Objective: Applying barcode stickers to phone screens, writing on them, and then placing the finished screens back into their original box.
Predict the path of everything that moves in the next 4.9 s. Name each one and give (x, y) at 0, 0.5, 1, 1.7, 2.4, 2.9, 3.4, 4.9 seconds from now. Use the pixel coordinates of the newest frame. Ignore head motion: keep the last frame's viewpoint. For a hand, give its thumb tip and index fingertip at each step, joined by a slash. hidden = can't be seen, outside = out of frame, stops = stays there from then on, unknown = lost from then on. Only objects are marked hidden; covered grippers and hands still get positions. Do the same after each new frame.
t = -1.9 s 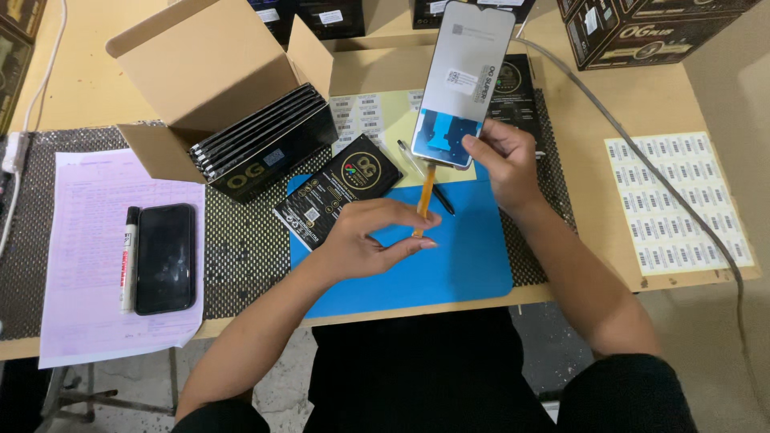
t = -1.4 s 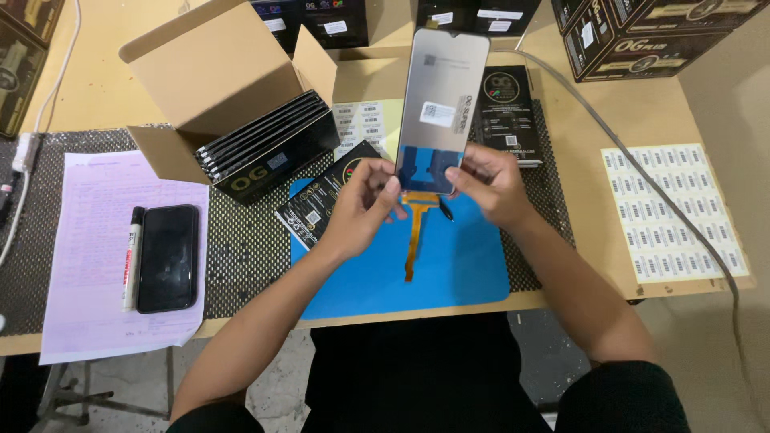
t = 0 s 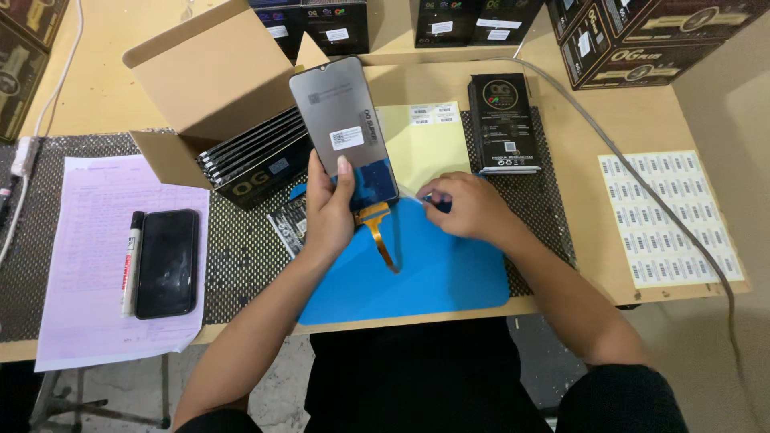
phone screen with orange flex cable: (345, 132) (318, 127) (301, 127) (316, 130) (331, 136) (411, 169) (429, 184) (382, 190)
clear and black ballpoint pen: (423, 198) (411, 203) (432, 213) (432, 213) (432, 213) (432, 213) (432, 213) (500, 170)
small white barcode sticker: hidden hidden hidden hidden (403, 124) (437, 169) (429, 172) (381, 178)
left hand: (344, 160)/(334, 129) (305, 151)/(298, 122) (296, 139)/(268, 128) (301, 147)/(289, 124) (316, 156)/(326, 129) (406, 201)/(406, 179) (424, 218)/(423, 201) (361, 166)/(383, 170)
right hand: (426, 211)/(424, 198) (401, 194)/(397, 179) (377, 153)/(372, 155) (375, 154)/(370, 151) (404, 129)/(412, 122) (442, 164)/(442, 126) (434, 167)/(446, 142) (445, 174)/(454, 167)

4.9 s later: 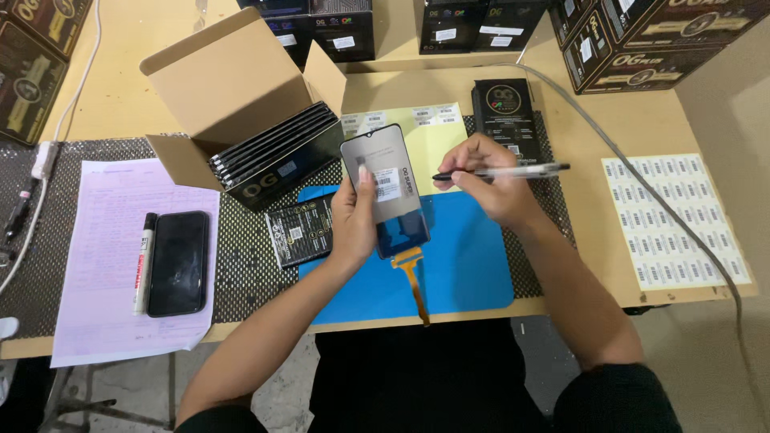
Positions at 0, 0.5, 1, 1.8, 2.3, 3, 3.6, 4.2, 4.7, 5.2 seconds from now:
phone screen with orange flex cable: (386, 191) (407, 190) (407, 192) (405, 190) (404, 189) (392, 189) (399, 196) (451, 186) (469, 117) (462, 125)
black OG packaging sleeve: (310, 230) (310, 230) (310, 230) (310, 230) (310, 230) (310, 230) (310, 230) (314, 224) (356, 197) (352, 190)
clear and black ballpoint pen: (502, 172) (485, 200) (480, 199) (478, 203) (474, 205) (459, 149) (455, 169) (450, 194) stops
small white barcode sticker: (386, 179) (407, 184) (406, 189) (407, 189) (406, 188) (393, 184) (402, 189) (453, 170) (487, 108) (469, 120)
left hand: (366, 167)/(388, 172) (396, 199)/(404, 171) (399, 202)/(409, 179) (399, 203)/(409, 180) (398, 205)/(407, 182) (379, 180)/(388, 166) (389, 182)/(400, 177) (408, 209)/(400, 168) (395, 214)/(376, 161) (407, 193)/(370, 130)
right hand: (448, 176)/(457, 170) (425, 177)/(444, 192) (427, 173)/(444, 193) (428, 170)/(444, 195) (429, 167)/(445, 196) (445, 164)/(459, 164) (416, 192)/(412, 168) (477, 151)/(471, 111) (513, 119)/(540, 86) (499, 130)/(530, 96)

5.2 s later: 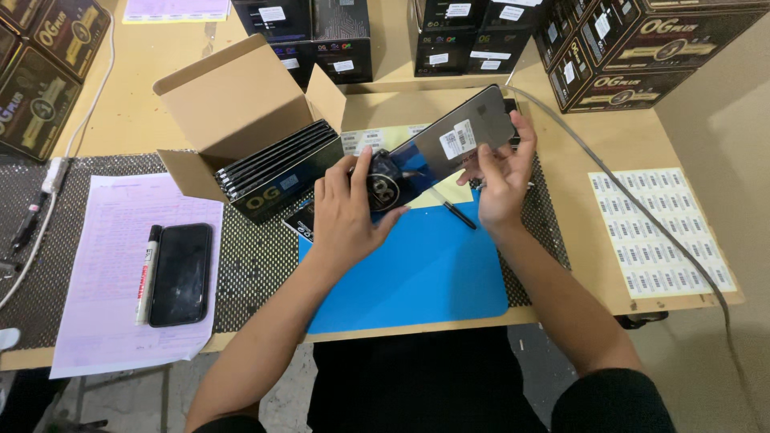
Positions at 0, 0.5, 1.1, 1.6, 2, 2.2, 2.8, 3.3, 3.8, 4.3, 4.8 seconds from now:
phone screen with orange flex cable: hidden hidden hidden hidden hidden hidden hidden hidden (459, 149) (445, 203) (381, 163)
black OG packaging sleeve: (351, 202) (358, 196) (281, 150) (276, 143) hidden hidden hidden hidden hidden hidden hidden
black OG packaging sleeve: (510, 135) (510, 135) (510, 135) (496, 143) (498, 140) (498, 125) (388, 198) (374, 205) (363, 203) (347, 215) (342, 220)
left hand: (404, 206)/(368, 147) (405, 210)/(376, 147) (272, 168)/(290, 162) (281, 144)/(277, 134) (282, 146)/(277, 136) (300, 145)/(283, 115) (423, 227)/(360, 155) (404, 217)/(415, 173) (401, 223)/(390, 159) (404, 213)/(414, 202) (361, 178)/(376, 174)
right hand: (489, 147)/(517, 115) (411, 197)/(411, 182) (468, 147)/(468, 127) (502, 144)/(527, 147) (506, 137)/(525, 138) (499, 131)/(515, 120) (406, 244)/(408, 201) (431, 193)/(427, 190) (511, 119)/(499, 134) (466, 153)/(465, 175) (408, 210)/(401, 215)

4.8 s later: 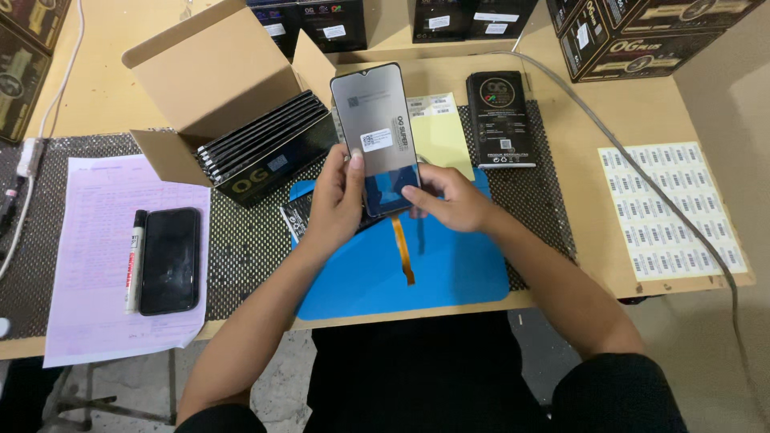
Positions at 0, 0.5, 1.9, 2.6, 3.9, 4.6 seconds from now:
phone screen with orange flex cable: (377, 141) (404, 120) (412, 114) (476, 77) (418, 104) (393, 168)
left hand: (355, 158)/(372, 153) (418, 208)/(407, 172) (419, 202)/(422, 193) (426, 210)/(428, 189) (416, 209)/(421, 199) (406, 199)/(408, 191)
right hand: (406, 191)/(399, 197) (424, 183)/(417, 178) (427, 177)/(416, 181) (481, 124)/(468, 124) (437, 160)/(425, 168) (416, 174)/(404, 199)

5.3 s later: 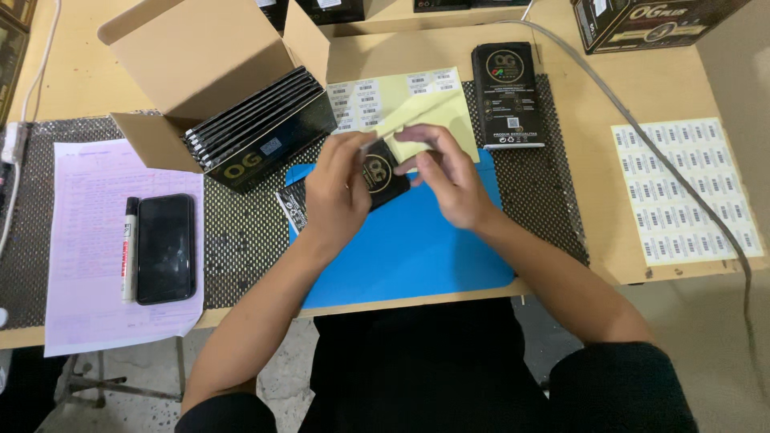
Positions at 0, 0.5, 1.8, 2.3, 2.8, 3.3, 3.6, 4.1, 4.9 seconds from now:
phone screen with orange flex cable: (403, 120) (407, 102) (352, 67) (372, 70) (375, 71) (370, 60) (370, 61) (434, 174) (410, 155)
clear printed protective film: hidden (407, 102) (436, 152) (455, 161) (430, 167) (419, 167) (423, 141) (443, 150) (413, 142)
left hand: (355, 149)/(379, 132) (363, 149)/(360, 127) (383, 155)/(337, 106) (392, 171)/(343, 120) (394, 166)/(350, 120) (379, 163)/(340, 117) (376, 146)/(348, 103) (390, 180)/(398, 173) (359, 127)/(377, 143)
right hand: (420, 155)/(404, 131) (485, 90)/(487, 74) (510, 140)/(510, 135) (519, 136)/(521, 132) (499, 146)/(500, 141) (486, 153)/(488, 147) (496, 107)/(497, 107) (501, 105)/(497, 105) (492, 126)/(494, 126)

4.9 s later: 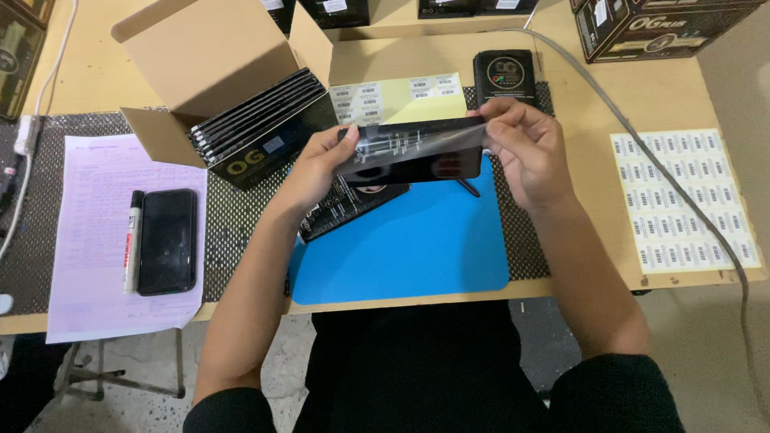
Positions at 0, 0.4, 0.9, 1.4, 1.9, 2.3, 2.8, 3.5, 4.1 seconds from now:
phone screen with orange flex cable: (411, 153) (421, 143) (406, 80) (411, 86) (422, 111) (414, 103) (424, 116) (423, 120) (474, 168)
clear printed protective film: (415, 141) (428, 134) (438, 139) (442, 144) (429, 117) (414, 103) (424, 116) (423, 120) hidden
left hand: (363, 124)/(380, 140) (372, 137)/(382, 164) (383, 171)/(375, 109) (382, 160)/(377, 115) (393, 165)/(394, 133) (384, 148)/(382, 112) (394, 157)/(394, 127) (380, 148)/(384, 115) (406, 166)/(433, 155)
right hand: (493, 127)/(495, 127) (506, 113)/(512, 120) (513, 109)/(513, 108) (519, 117)/(517, 115) (520, 91)/(518, 96) (432, 170)/(421, 150) (446, 134)/(433, 114) (515, 102)/(504, 68) (488, 131)/(500, 126)

